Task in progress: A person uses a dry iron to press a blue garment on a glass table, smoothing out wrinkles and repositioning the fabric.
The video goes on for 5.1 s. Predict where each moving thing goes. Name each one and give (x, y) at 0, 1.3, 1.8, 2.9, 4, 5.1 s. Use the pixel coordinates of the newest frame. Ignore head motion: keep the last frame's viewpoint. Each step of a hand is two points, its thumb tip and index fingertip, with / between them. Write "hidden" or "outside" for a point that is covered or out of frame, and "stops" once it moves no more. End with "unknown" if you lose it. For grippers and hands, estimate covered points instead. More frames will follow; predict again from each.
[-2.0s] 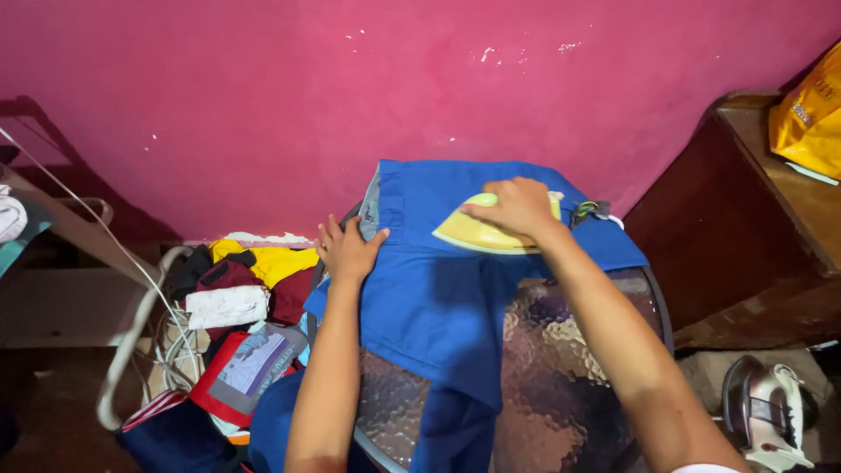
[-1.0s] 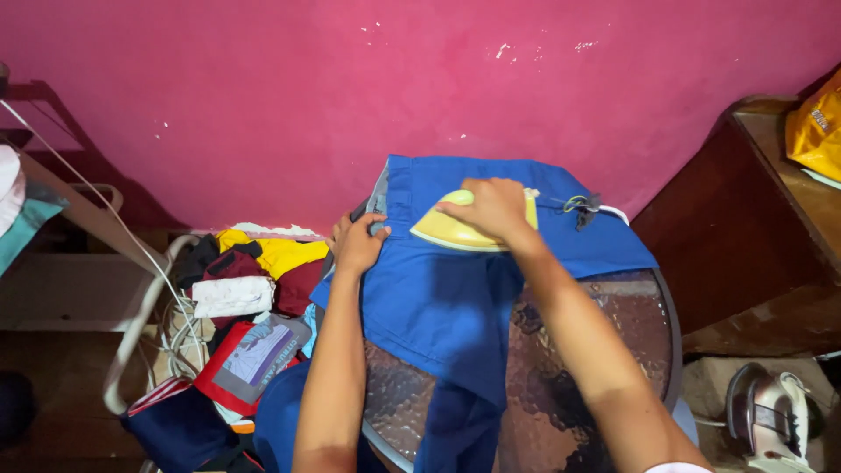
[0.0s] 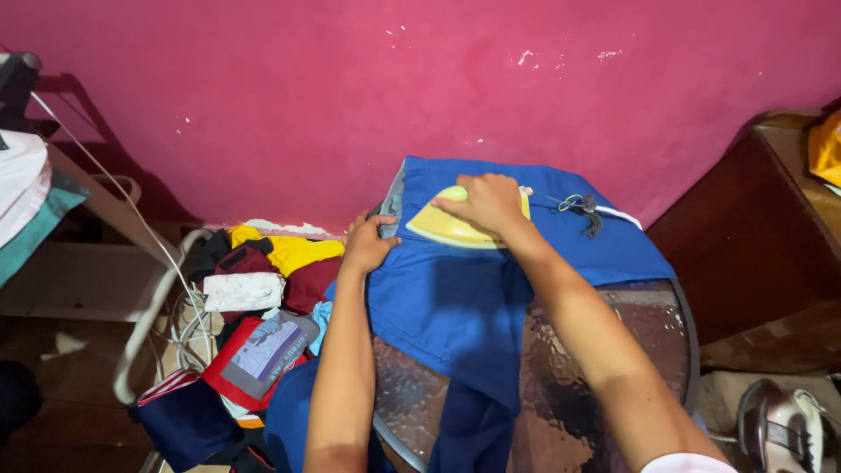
yellow dry iron: (469, 218) (525, 224) (576, 238) (568, 229) (559, 232) (542, 239)
blue shorts: (463, 272) (463, 269) (466, 270) (459, 262) (445, 259) (434, 259)
left hand: (399, 239)/(393, 220) (426, 235)/(415, 217) (440, 238)/(412, 216) (488, 266)/(441, 213) (498, 276)/(490, 286) (483, 273)/(461, 228)
right hand: (434, 203)/(463, 196) (489, 212)/(515, 208) (542, 231)/(566, 223) (538, 207)/(564, 204) (525, 209)/(544, 212) (517, 222)/(530, 226)

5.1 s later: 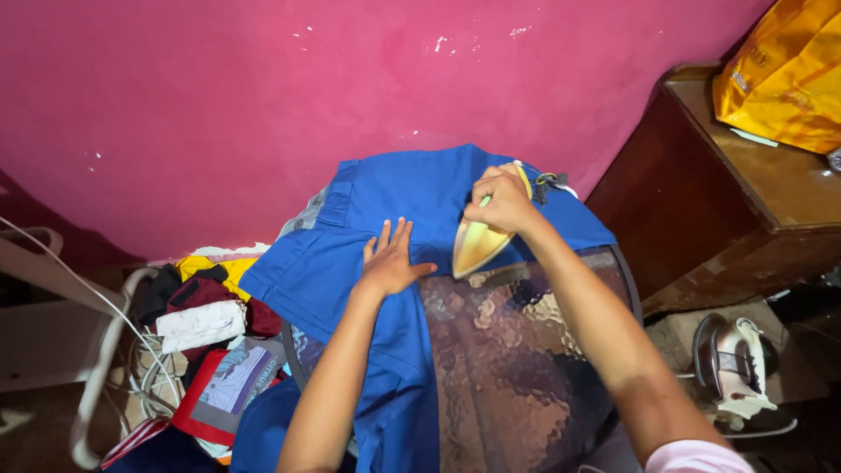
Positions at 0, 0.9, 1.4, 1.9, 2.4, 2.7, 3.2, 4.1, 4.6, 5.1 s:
yellow dry iron: (489, 223) (518, 221) (523, 215) (507, 224) (500, 206) (494, 208) (499, 211) (493, 201) (487, 211) (476, 216)
left hand: (436, 267)/(410, 225) (435, 265)/(399, 221) (436, 265)/(398, 221) (433, 267)/(396, 220) (430, 268)/(394, 221) (435, 268)/(394, 223) (435, 271)/(390, 223) (437, 275)/(385, 224) (433, 275)/(376, 234) (432, 283)/(375, 240)
right hand: (462, 210)/(475, 213) (499, 210)/(505, 207) (503, 201)/(510, 199) (484, 210)/(496, 211) (468, 173)/(483, 185) (453, 207)/(475, 192) (459, 217)/(482, 200) (450, 190)/(477, 182) (448, 188)/(484, 188) (437, 204)/(468, 195)

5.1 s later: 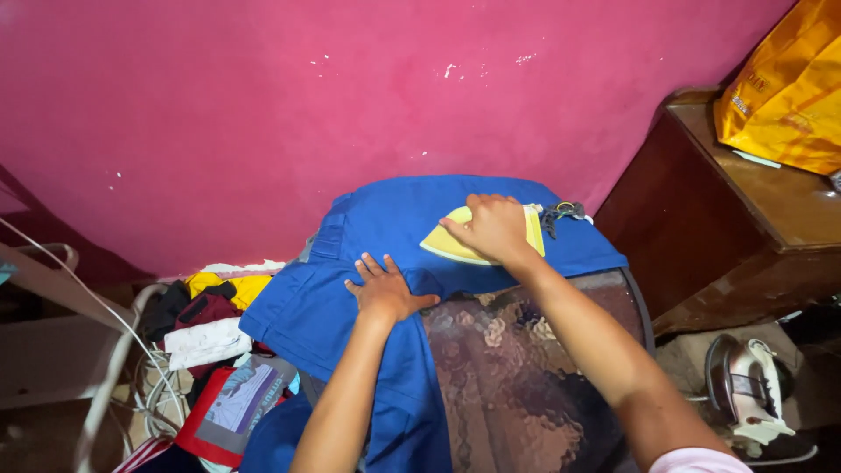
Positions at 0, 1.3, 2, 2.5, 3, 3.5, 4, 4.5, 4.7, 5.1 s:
yellow dry iron: (484, 235) (457, 245) (480, 237) (522, 229) (515, 226) (477, 227) (475, 238) (451, 238) (448, 237) (491, 235)
blue shorts: (392, 285) (430, 327) (434, 319) stops
left hand: (440, 301)/(384, 258) (419, 276)/(388, 269) (404, 259)/(366, 240) (411, 260)/(360, 241) (409, 264)/(360, 242) stops
right hand: (444, 224)/(475, 215) (419, 223)/(445, 218) (445, 209)/(469, 208) (487, 199)/(513, 198) (481, 198)/(508, 196) (443, 204)/(467, 201) (439, 218)/(465, 213) (415, 220)/(441, 213) (412, 220)/(435, 211) (461, 213)/(482, 209)

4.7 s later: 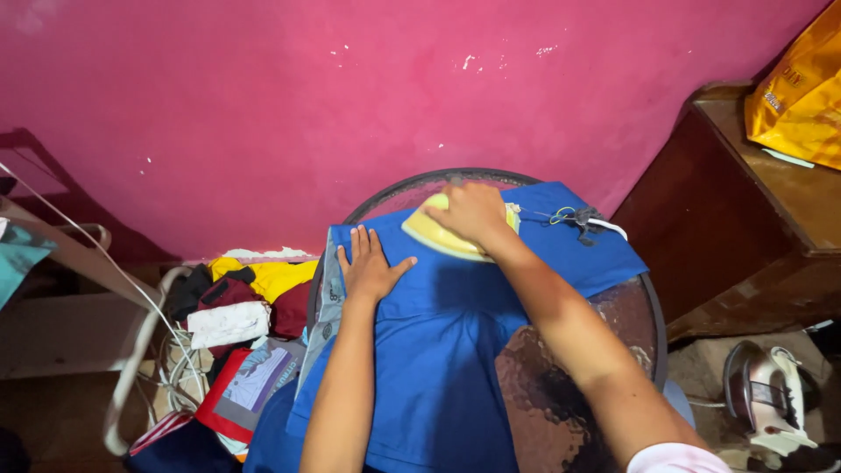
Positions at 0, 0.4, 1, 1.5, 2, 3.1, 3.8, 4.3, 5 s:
yellow dry iron: (459, 227) (502, 227) (547, 217) (524, 225) (529, 219) (540, 219) (553, 220) (538, 221) (516, 223)
right hand: (424, 209)/(447, 202) (472, 204)/(494, 201) (516, 182)/(548, 186) (493, 186)/(522, 192) (496, 184)/(523, 187) (517, 178)/(540, 179) (531, 179)/(555, 181) (511, 185)/(536, 189) (489, 199)/(510, 197)

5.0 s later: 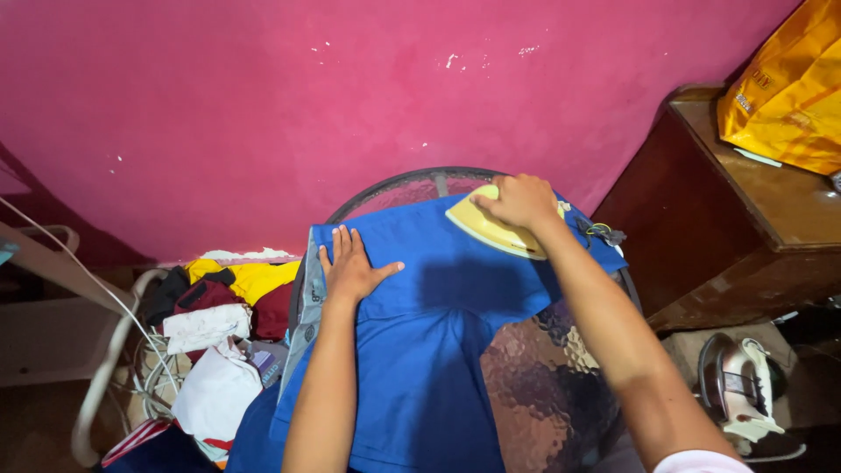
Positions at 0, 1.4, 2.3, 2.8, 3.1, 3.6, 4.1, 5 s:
yellow dry iron: (502, 222) (404, 225) (405, 230) (398, 232) (392, 237) (387, 241) (389, 233) (440, 228)
left hand: (406, 263)/(355, 231) (346, 249)/(319, 236) (339, 250)/(318, 235) (341, 250)/(320, 222) (341, 250)/(327, 234) (343, 248)/(328, 232) (347, 251)/(311, 240) (338, 251)/(323, 235)
right hand: (475, 198)/(495, 196) (364, 201)/(392, 196) (367, 213)/(393, 204) (364, 206)/(384, 195) (356, 214)/(377, 206) (351, 212)/(372, 205) (353, 206)/(377, 198) (409, 196)/(431, 191)

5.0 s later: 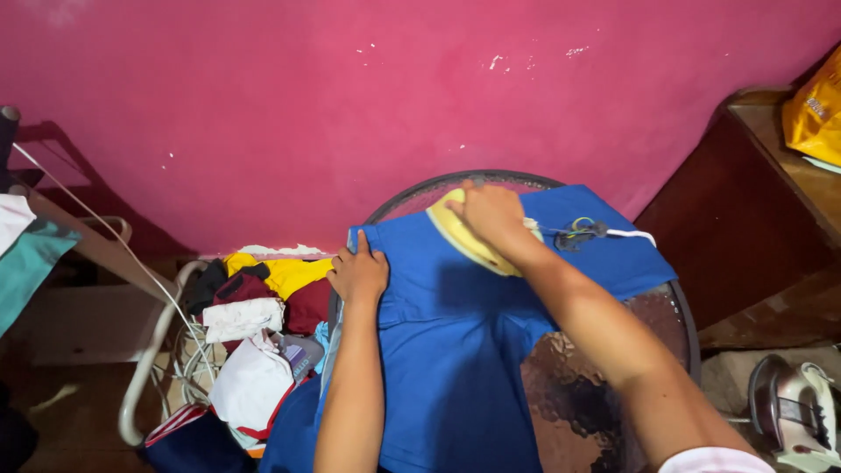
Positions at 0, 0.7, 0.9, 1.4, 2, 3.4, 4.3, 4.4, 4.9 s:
yellow dry iron: (478, 233) (534, 227) (576, 217) (574, 228) (540, 231) outside outside stops
blue shorts: (464, 311) (464, 311) (464, 311) (464, 311) (464, 311) (464, 311) (464, 311) (468, 307) (475, 289)
left hand: (374, 251)/(360, 235) (390, 246)/(358, 235) (387, 246)/(357, 235) (384, 245)/(356, 234) (380, 246)/(356, 235) (380, 241)/(354, 230) (378, 236)/(353, 222) (377, 233)/(352, 216) (424, 352)/(386, 308)
right hand: (449, 199)/(471, 194) (508, 194)/(530, 191) (552, 178)/(576, 177) (545, 188)/(565, 187) (505, 205)/(526, 199) outside outside (664, 276)/(667, 244) (510, 293)/(497, 262)

